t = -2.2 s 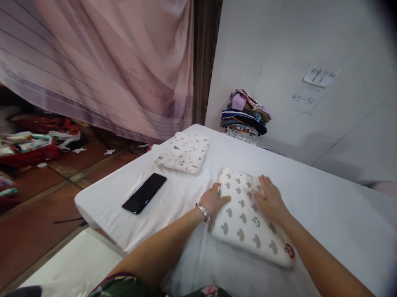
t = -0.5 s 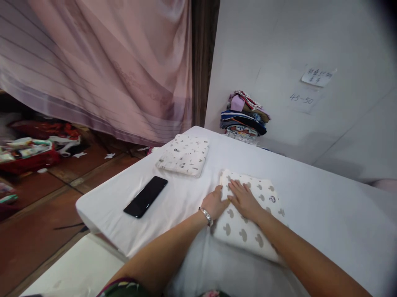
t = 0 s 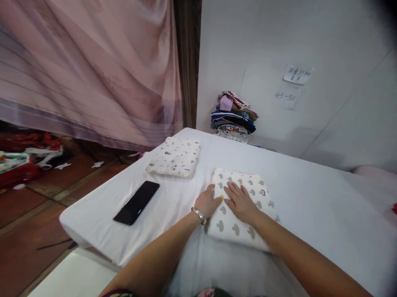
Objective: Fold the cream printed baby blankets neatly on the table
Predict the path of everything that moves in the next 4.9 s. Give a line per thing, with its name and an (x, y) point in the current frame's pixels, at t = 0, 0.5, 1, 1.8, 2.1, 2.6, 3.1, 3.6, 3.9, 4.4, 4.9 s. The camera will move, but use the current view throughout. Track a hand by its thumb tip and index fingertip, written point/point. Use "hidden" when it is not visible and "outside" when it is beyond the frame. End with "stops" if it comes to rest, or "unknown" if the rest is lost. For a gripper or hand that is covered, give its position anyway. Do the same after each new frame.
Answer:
cream blanket with mushroom print: (242, 208) (241, 208) (241, 207) (244, 206) (244, 205) (245, 205) (248, 207) (250, 207) (247, 207) (245, 205) (242, 203)
left hand: (221, 197)/(214, 186) (220, 198)/(214, 186) (221, 196)/(214, 186) (221, 196)/(215, 186) (224, 194)/(215, 189) (223, 200)/(212, 189) (222, 220)/(208, 201) (223, 217)/(218, 199) (235, 219)/(230, 201) (234, 220)/(230, 203) unknown
right hand: (226, 201)/(224, 189) (218, 190)/(217, 179) (217, 190)/(215, 180) (273, 195)/(272, 185) (273, 208)/(273, 199) (282, 212)/(276, 201) (282, 239)/(284, 242) (280, 232)/(278, 231) (271, 207)/(274, 210) (270, 198)/(272, 206) (266, 191)/(268, 197)

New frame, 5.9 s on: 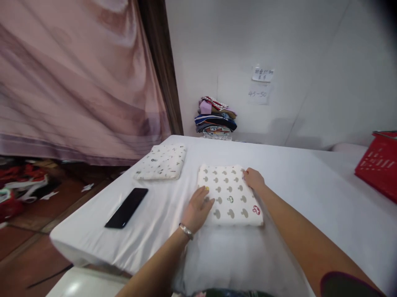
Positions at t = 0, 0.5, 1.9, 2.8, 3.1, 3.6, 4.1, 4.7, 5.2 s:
cream blanket with mushroom print: (228, 194) (229, 196) (223, 199) (223, 193) (209, 185) (212, 185) stops
left hand: (211, 200)/(209, 191) (203, 182)/(202, 182) (199, 181)/(196, 179) (209, 175)/(205, 176) (208, 164)/(205, 158) (237, 188)/(231, 184) (232, 189)/(231, 185) (228, 187)/(226, 183) (230, 187)/(228, 184)
right hand: (244, 171)/(245, 175) (244, 171)/(246, 175) (208, 174)/(209, 174) (244, 187)/(245, 189) (236, 200)/(234, 193) (241, 198)/(240, 192) (242, 201)/(240, 193) (244, 201)/(242, 194) (234, 189)/(232, 193)

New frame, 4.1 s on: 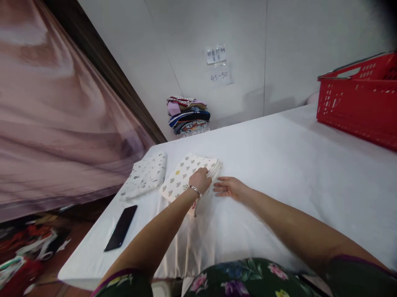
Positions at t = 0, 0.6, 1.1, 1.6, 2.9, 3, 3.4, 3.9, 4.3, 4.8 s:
left hand: (209, 177)/(208, 174) (204, 177)/(203, 174) (206, 177)/(205, 174) (206, 176)/(205, 176) (207, 194)/(210, 181) (206, 198)/(207, 184) (205, 206)/(201, 192) (199, 207)/(197, 204) (200, 203)/(198, 203) (200, 201)/(199, 205)
right hand: (218, 184)/(217, 178) (220, 184)/(218, 179) (212, 177)/(210, 181) (211, 177)/(212, 181) (213, 176)/(215, 180) (213, 176)/(215, 180) (211, 178)/(213, 182) (209, 182)/(211, 186) (209, 176)/(213, 180) (212, 176)/(216, 179)

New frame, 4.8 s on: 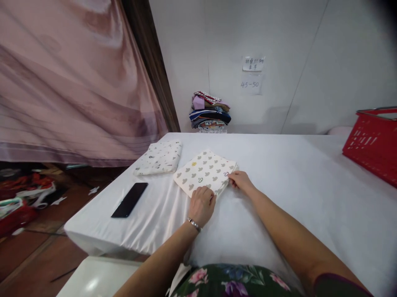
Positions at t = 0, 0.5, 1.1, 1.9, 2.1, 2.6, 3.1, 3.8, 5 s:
cream blanket with mushroom print: (205, 174) (204, 173) (204, 173) (205, 174) (206, 176) (207, 178) (209, 177) (226, 177) (222, 175)
left hand: (214, 195)/(213, 199) (214, 196)/(213, 198) (213, 198)/(214, 196) (206, 208)/(211, 191) (209, 208)/(204, 189) (183, 180)/(182, 181) (182, 170)/(174, 171) (202, 179)/(199, 182) (207, 165)/(206, 168)
right hand: (228, 176)/(231, 179) (232, 170)/(234, 172) (233, 167)/(235, 170) (234, 170)/(233, 162) (233, 169)/(233, 163) (235, 166)/(234, 159) (237, 167)/(237, 160) (240, 155)/(244, 149) (240, 173)/(237, 176)

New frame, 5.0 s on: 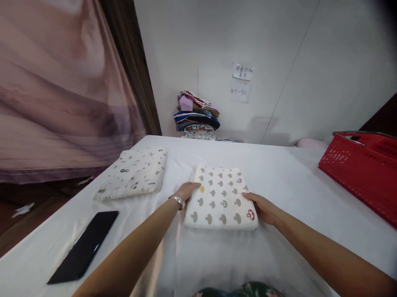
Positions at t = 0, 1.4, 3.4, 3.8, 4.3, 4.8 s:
cream blanket with mushroom print: (220, 196) (280, 210) hidden hidden hidden hidden
left hand: (201, 184)/(199, 187) (275, 218)/(269, 203) (260, 229)/(266, 229) (238, 210)/(242, 210) (155, 180)/(148, 168) (157, 166)/(155, 170)
right hand: (243, 195)/(237, 198) (266, 220)/(269, 192) outside (302, 230)/(293, 233) unknown

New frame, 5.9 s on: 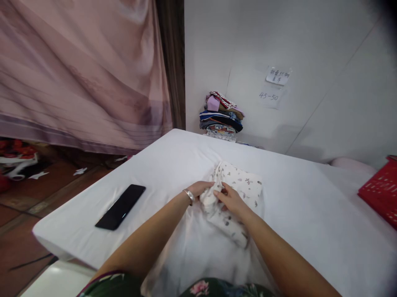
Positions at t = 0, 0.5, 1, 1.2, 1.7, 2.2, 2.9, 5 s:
cream blanket with small scattered motifs: (234, 200) (237, 203) (271, 217) (262, 212) (277, 178) (253, 181) (248, 179) hidden
left hand: (215, 183)/(214, 190) (198, 187)/(195, 191) (225, 226)/(227, 211) (226, 221)/(228, 221) (242, 136)/(239, 136) (221, 141)/(215, 144) (212, 160)/(206, 165) unknown
right hand: (216, 192)/(221, 182) (274, 191)/(265, 188) unknown

